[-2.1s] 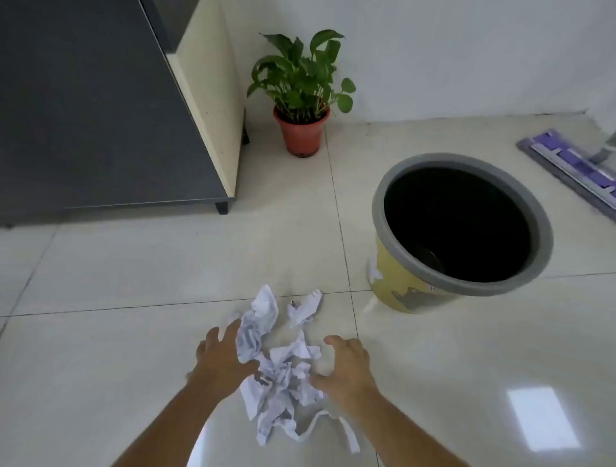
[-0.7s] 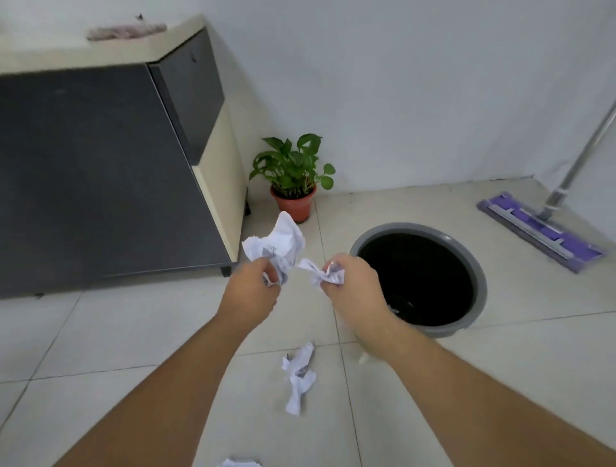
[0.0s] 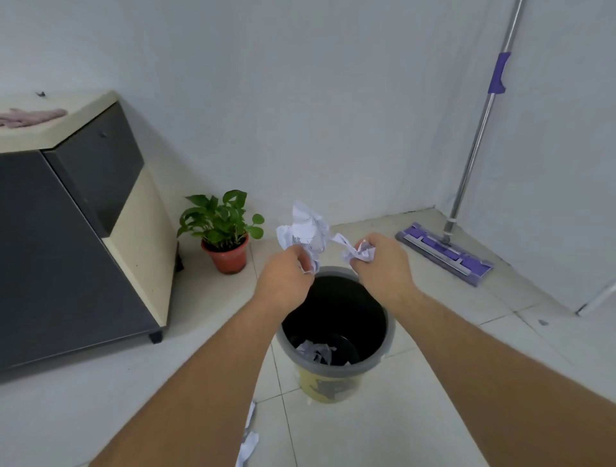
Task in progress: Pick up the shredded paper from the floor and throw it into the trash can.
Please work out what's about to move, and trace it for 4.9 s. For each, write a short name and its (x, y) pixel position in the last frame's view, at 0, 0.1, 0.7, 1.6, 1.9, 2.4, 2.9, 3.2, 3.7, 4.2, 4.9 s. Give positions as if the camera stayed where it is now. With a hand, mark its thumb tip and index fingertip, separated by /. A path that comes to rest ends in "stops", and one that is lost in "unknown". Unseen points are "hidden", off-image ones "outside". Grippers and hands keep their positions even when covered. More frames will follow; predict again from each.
large crumpled white paper bunch: (304, 234) (306, 242) (313, 286) (342, 344) stops
small crumpled white paper bunch: (354, 250) (355, 256) (348, 285) hidden hidden hidden hidden hidden hidden hidden hidden
small white paper scrap: (250, 414) (250, 414) (250, 414) (250, 414) (250, 414) (249, 420) (227, 428) (217, 397) (237, 283) (287, 259) (331, 320)
crumpled white paper scrap: outside outside outside outside outside outside outside (250, 426) (265, 294) (324, 265) (351, 295)
left hand: (308, 271)/(310, 272) (310, 281)/(313, 280) (304, 331)/(323, 299) (219, 452)/(212, 397) outside/(234, 416) outside/(255, 435) (218, 454)/(225, 445) (214, 408)/(217, 403) (241, 291)/(239, 285) (295, 270)/(293, 263) (313, 312)/(320, 278)
right hand: (350, 255)/(355, 250) (351, 262)/(355, 255) (356, 281)/(371, 269) (241, 413)/(245, 392) outside outside outside (254, 429)/(263, 418) (269, 287)/(280, 281) (323, 261)/(333, 250) (339, 300)/(363, 279)

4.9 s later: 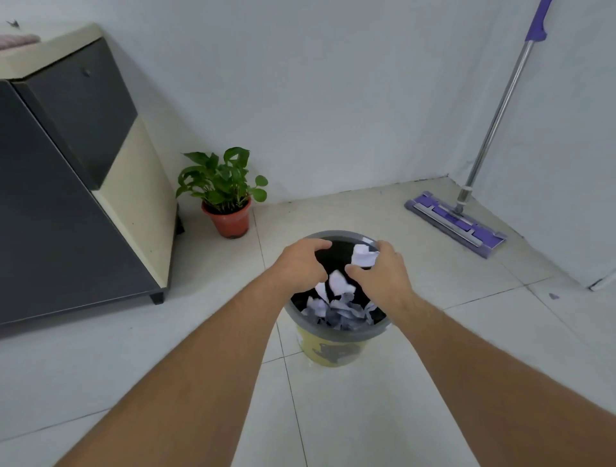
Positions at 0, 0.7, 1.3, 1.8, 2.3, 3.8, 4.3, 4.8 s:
twisted white paper scrap: (211, 415) (211, 415) (211, 415) (211, 415) (192, 409) (305, 182) (318, 234) hidden
flat triangular white paper scrap: outside outside outside hidden hidden (323, 264) hidden hidden
thin curled white paper strip: outside outside outside outside (283, 431) (368, 230) (362, 293) hidden
left hand: (321, 275)/(329, 240) (217, 369)/(212, 327) outside/(233, 398) outside/(224, 441) (204, 441)/(214, 429) (327, 227)/(329, 220) (341, 277)/(350, 249) (304, 266)/(298, 245)
right hand: (348, 263)/(375, 243) (251, 349)/(257, 324) outside outside (292, 427)/(288, 411) (372, 223)/(375, 205) (366, 238)/(380, 222) (370, 245)/(383, 232)

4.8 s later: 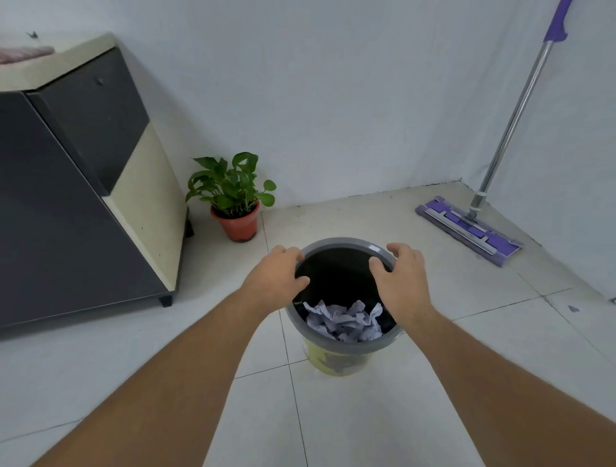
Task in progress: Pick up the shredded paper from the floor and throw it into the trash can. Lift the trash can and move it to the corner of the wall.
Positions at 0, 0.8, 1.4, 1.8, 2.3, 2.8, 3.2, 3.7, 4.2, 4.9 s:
yellow trash can with gray rim: (344, 304) (345, 304) (346, 274) outside hidden hidden hidden hidden hidden outside
left hand: (308, 275)/(303, 253) (302, 295)/(285, 284) (287, 275)/(281, 272) outside unknown
right hand: (376, 255)/(389, 241) (390, 300)/(411, 291) (409, 276)/(414, 269) outside unknown

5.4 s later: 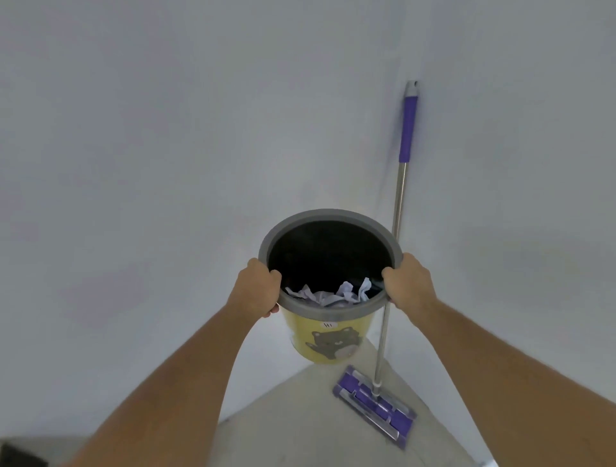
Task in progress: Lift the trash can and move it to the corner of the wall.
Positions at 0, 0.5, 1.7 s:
yellow trash can with gray rim: (330, 282) (319, 374) (314, 436)
left hand: (272, 269)/(268, 270) (279, 372)/(275, 371) (285, 438)/(280, 436)
right hand: (389, 270)/(392, 264) (357, 373)/(362, 364) (342, 440)/(344, 431)

